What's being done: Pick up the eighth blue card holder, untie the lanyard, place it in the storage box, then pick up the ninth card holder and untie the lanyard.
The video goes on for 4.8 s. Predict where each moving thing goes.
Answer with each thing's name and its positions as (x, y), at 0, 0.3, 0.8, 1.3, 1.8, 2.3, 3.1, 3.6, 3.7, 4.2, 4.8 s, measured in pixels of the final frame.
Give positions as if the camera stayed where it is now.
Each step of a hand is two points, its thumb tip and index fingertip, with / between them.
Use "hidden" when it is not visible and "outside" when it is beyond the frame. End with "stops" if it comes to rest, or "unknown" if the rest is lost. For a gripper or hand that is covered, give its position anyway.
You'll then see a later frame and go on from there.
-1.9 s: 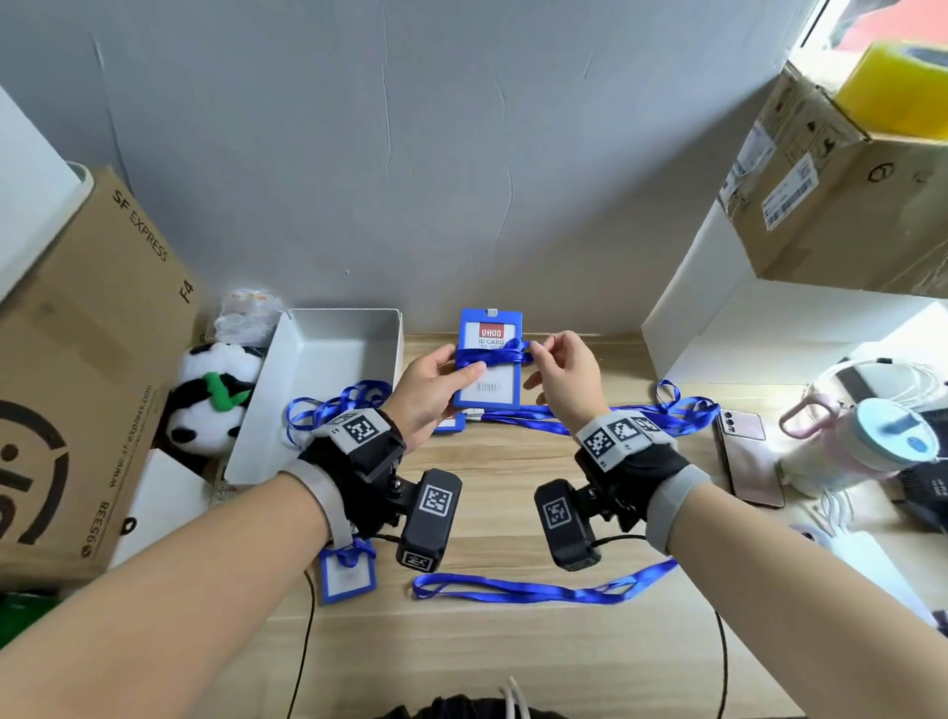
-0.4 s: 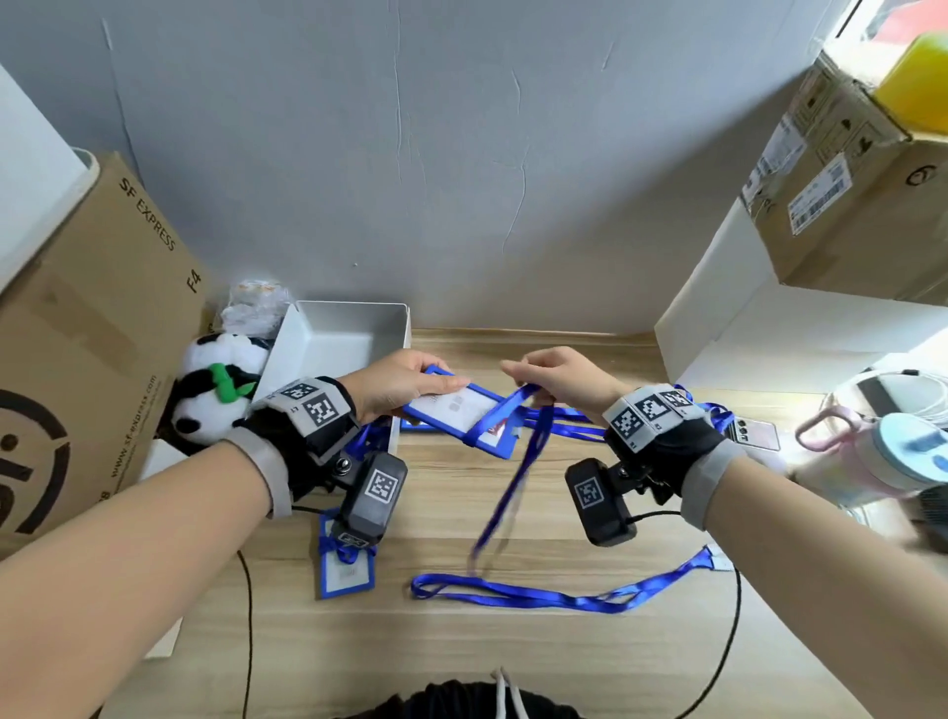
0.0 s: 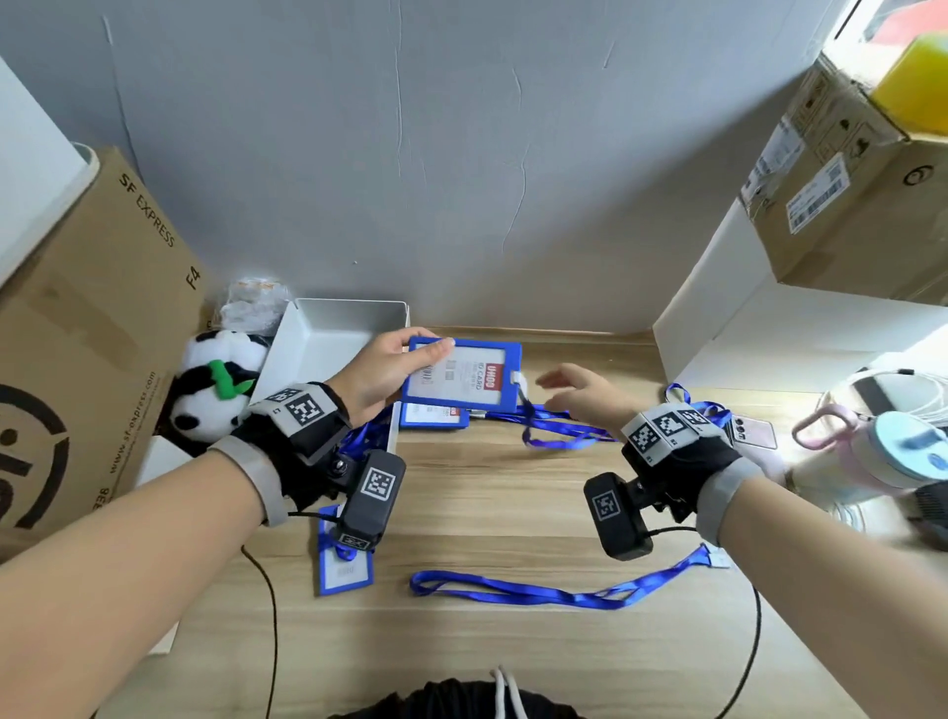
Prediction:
blue card holder: (462, 374) (464, 370) (445, 458) (460, 457) (458, 452) (460, 460) (461, 451) (458, 424) (458, 425) (449, 421) (444, 420)
blue lanyard with white clip: (557, 431) (537, 439) (541, 452) (530, 446) (517, 444) (518, 453) (512, 469) (526, 450) stops
left hand: (452, 344)/(450, 350) (457, 340)/(457, 348) (477, 428)/(482, 421) (489, 402)/(499, 416) (491, 397)/(496, 411) (496, 406)/(502, 420) (496, 386)/(506, 401) (473, 408)/(484, 393) (474, 413)/(484, 396) (468, 405)/(478, 365) (456, 398)/(472, 393)
right hand: (550, 405)/(534, 386) (516, 357)/(508, 396) (499, 392)/(512, 415) (492, 378)/(500, 398) (489, 374)/(490, 398) (492, 383)/(493, 410) (483, 360)/(505, 391) (499, 378)/(503, 388) (498, 382)/(506, 392) (517, 362)/(502, 377) (501, 353)/(501, 369)

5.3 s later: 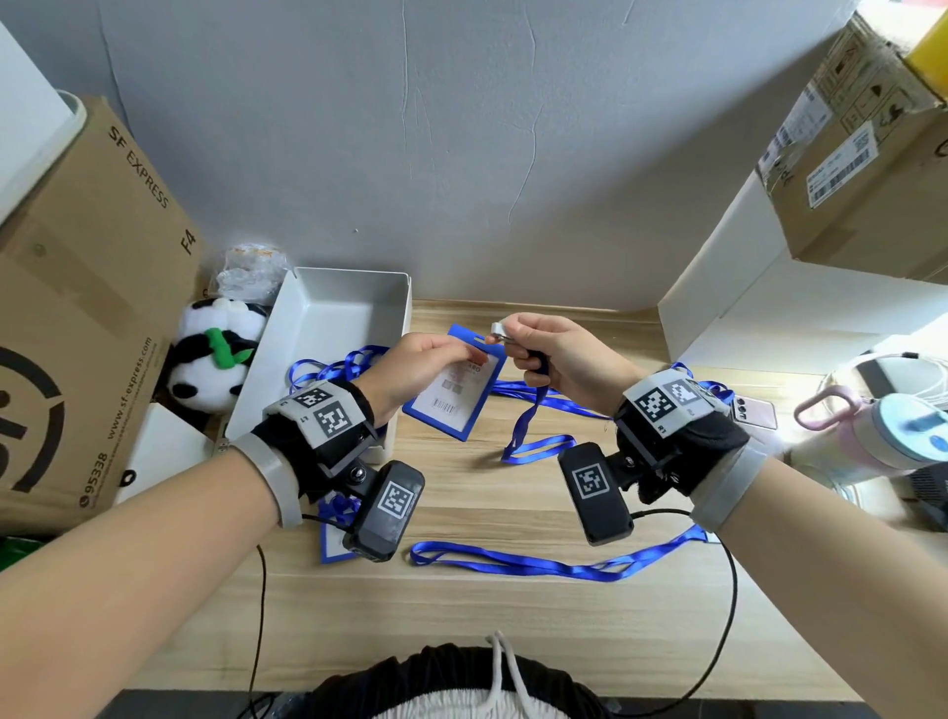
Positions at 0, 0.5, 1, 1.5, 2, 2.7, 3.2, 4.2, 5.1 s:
blue card holder: (455, 384) (464, 378) (487, 443) (449, 417) (356, 373) (298, 414) (361, 408) (526, 521) (512, 466)
blue lanyard with white clip: (530, 424) (532, 416) (512, 333) (510, 405) (418, 381) (350, 378) stops
blue lanyard with white clip: (560, 568) (560, 568) (560, 568) (560, 568) (560, 568) (560, 568) (560, 568) (593, 573) (538, 506)
left hand: (478, 350)/(488, 361) (489, 358)/(491, 336) (515, 412)/(528, 369) (459, 377)/(469, 365) (366, 328)/(369, 327) (299, 375)/(301, 385) (374, 369)/(375, 384) (540, 479)/(537, 498) (523, 433)/(545, 428)
right hand: (505, 323)/(500, 343) (518, 294)/(512, 318) (514, 231)/(502, 241) (470, 370)/(482, 395) (384, 330)/(394, 370) (343, 346)/(343, 363) (460, 382)/(451, 392) (661, 542)/(657, 552) (578, 402)/(555, 415)

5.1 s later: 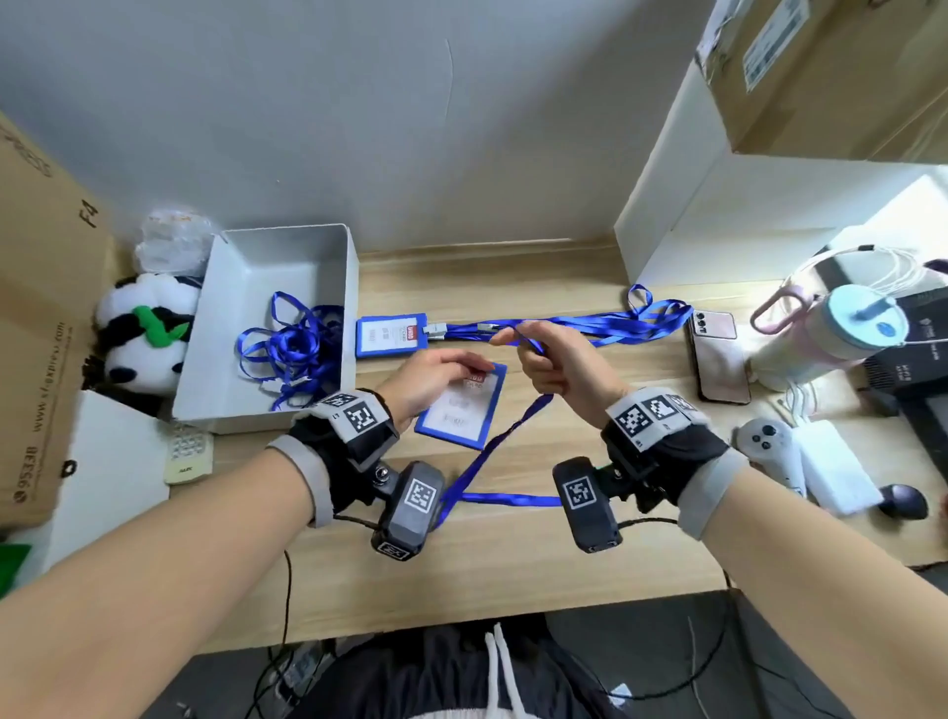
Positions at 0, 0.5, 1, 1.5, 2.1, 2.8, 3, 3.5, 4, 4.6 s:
blue card holder: (462, 405) (426, 378) (425, 386) (411, 378) (399, 377) (413, 381) (406, 378) (391, 375) stops
blue lanyard with white clip: (496, 440) (502, 445) (478, 445) (488, 433) (471, 431) (477, 428) stops
left hand: (469, 370)/(492, 363) (435, 326)/(444, 344) (409, 309)/(443, 344) (421, 320)/(437, 349) (422, 333)/(429, 345) (423, 326)/(442, 346) (413, 331)/(433, 348) (397, 326)/(415, 329) (412, 324)/(438, 310) (416, 325)/(421, 321)
right hand: (517, 330)/(495, 346) (450, 340)/(449, 364) (433, 324)/(431, 317) (430, 331)/(422, 316) (437, 316)/(437, 343) (421, 328)/(437, 339) (438, 299)/(452, 304) (453, 297)/(450, 309) (449, 337)/(446, 347) (419, 330)/(441, 345)

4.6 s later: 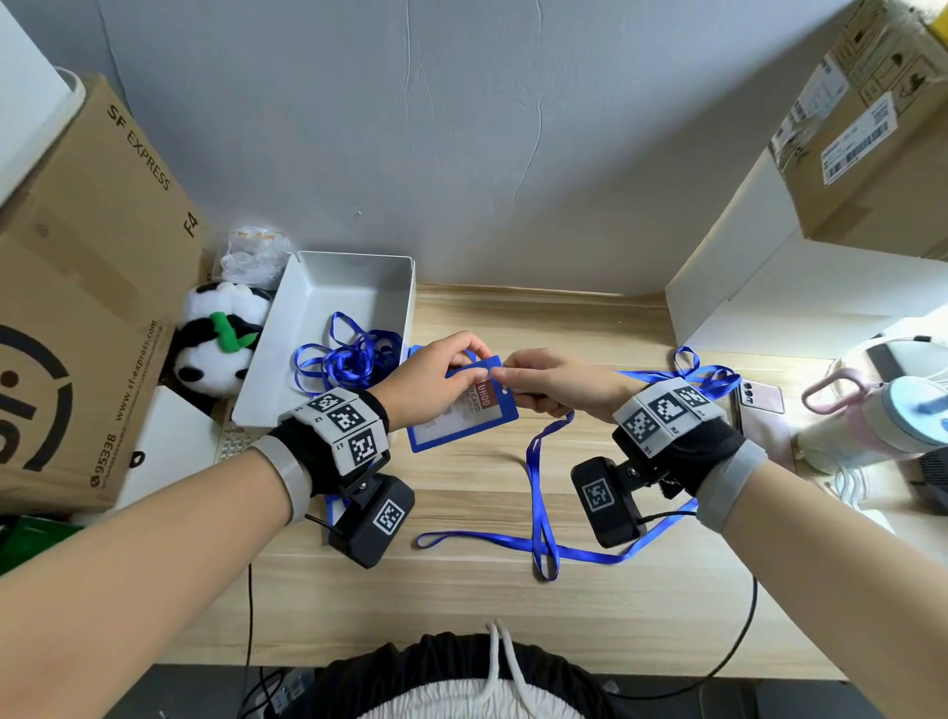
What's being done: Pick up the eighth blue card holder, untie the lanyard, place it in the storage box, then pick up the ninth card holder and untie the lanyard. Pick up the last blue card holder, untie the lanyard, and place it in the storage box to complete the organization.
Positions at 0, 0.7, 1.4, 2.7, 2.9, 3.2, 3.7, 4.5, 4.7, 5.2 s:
blue card holder: (461, 406) (456, 403) (457, 406) (421, 313) (427, 325) (458, 341) (445, 355) (442, 364) stops
blue lanyard with white clip: (535, 471) (536, 470) (532, 467) (576, 342) (592, 354) (607, 366) (600, 367) (597, 372) (599, 382) (614, 382)
left hand: (486, 366)/(490, 362) (483, 363)/(494, 356) (503, 376)/(490, 383) (393, 315)/(388, 307) (400, 332)/(406, 326) (430, 339)/(439, 343) (428, 360)/(441, 374) (434, 373)/(445, 381) (451, 386)/(456, 389) (428, 415)/(428, 418)
right hand: (490, 372)/(509, 389) (506, 374)/(504, 385) (508, 367)/(504, 378) (666, 356)/(663, 373) (715, 368)/(708, 387) (720, 375)/(710, 370) (688, 377)/(694, 381) (684, 391)/(693, 376) (684, 387)/(693, 373) (555, 420)/(546, 427)

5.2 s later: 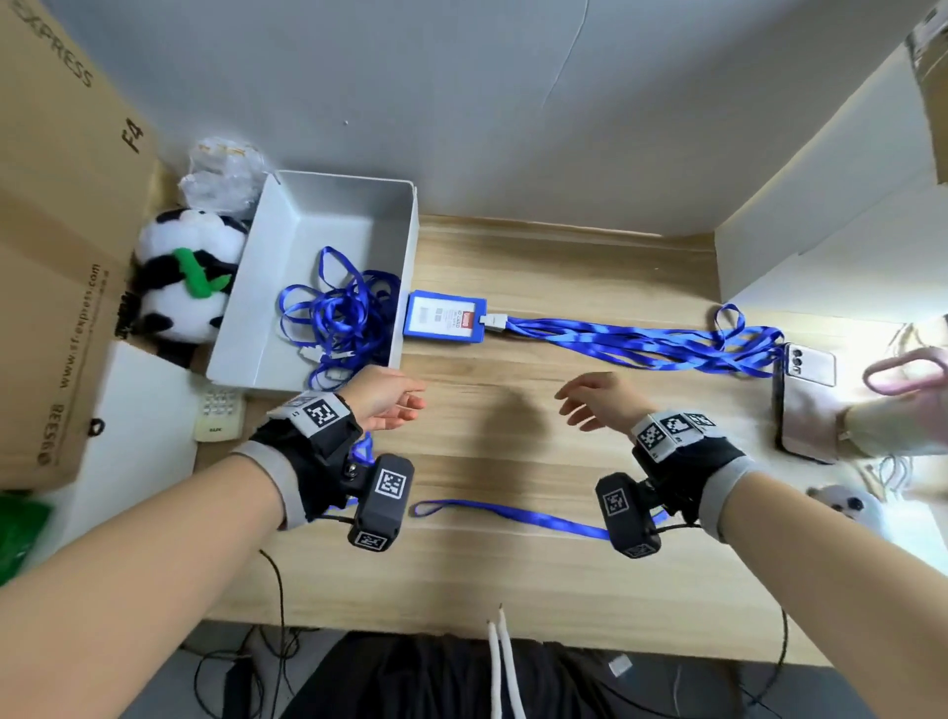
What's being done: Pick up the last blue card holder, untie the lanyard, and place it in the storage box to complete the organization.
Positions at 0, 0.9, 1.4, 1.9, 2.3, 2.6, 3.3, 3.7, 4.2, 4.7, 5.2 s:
blue card holder: (360, 452) (342, 466) (413, 462) (495, 409) (530, 385) (530, 365) (530, 368) (525, 342) (534, 308) (529, 389) (522, 338)
blue lanyard with white clip: hidden (331, 462) (408, 469) (509, 414) (563, 386) (570, 360) (560, 353) (550, 330) (548, 346) (576, 414) (544, 451)
left hand: (425, 384)/(425, 388) (342, 483)/(346, 465) (411, 448)/(423, 448) (490, 391)/(500, 390) (515, 377)/(529, 361) (525, 361)/(558, 304) (527, 352)/(543, 313) (511, 326)/(516, 295) (508, 294)/(514, 278) (529, 357)/(556, 340) (507, 314)/(522, 299)
right hand: (571, 392)/(561, 401) (379, 480)/(360, 477) (448, 455)/(441, 435) (537, 372)/(541, 380) (586, 355)/(572, 348) (586, 308)/(568, 314) (566, 333)/(547, 312) (566, 290)/(574, 300) (580, 369)/(564, 359) (543, 321)/(543, 360) (588, 349)/(565, 367)

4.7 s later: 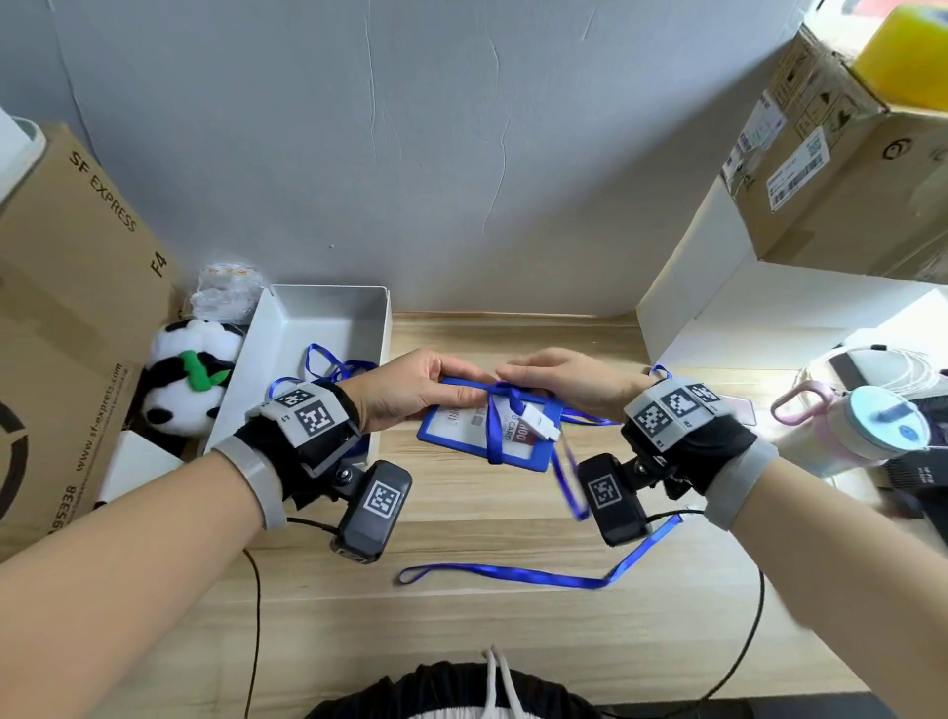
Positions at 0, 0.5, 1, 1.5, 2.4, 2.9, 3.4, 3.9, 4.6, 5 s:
blue card holder: (489, 424) (480, 387) (464, 422) (448, 402) (453, 429) (454, 432) (463, 421) (457, 428) (442, 421) (450, 416)
blue lanyard with white clip: (518, 422) (500, 460) (475, 458) (489, 491) (519, 467) (514, 466) (519, 459) (527, 471) (516, 465) (503, 460)
left hand: (486, 398)/(506, 384) (467, 369)/(478, 357) (469, 395)/(476, 394) (450, 372)/(454, 369) (503, 386)/(498, 394) (503, 381)/(491, 398) (494, 392)/(501, 386) (479, 408)/(490, 397) (454, 395)/(472, 394) (468, 348)/(487, 388)
right hand: (494, 369)/(497, 399) (534, 393)/(518, 411) (510, 383)/(520, 404) (502, 435)/(501, 444) (499, 358)/(518, 390) (498, 349)/(511, 387) (500, 347)/(513, 379) (504, 386)/(508, 395) (495, 345)/(486, 382) (489, 369)/(475, 368)

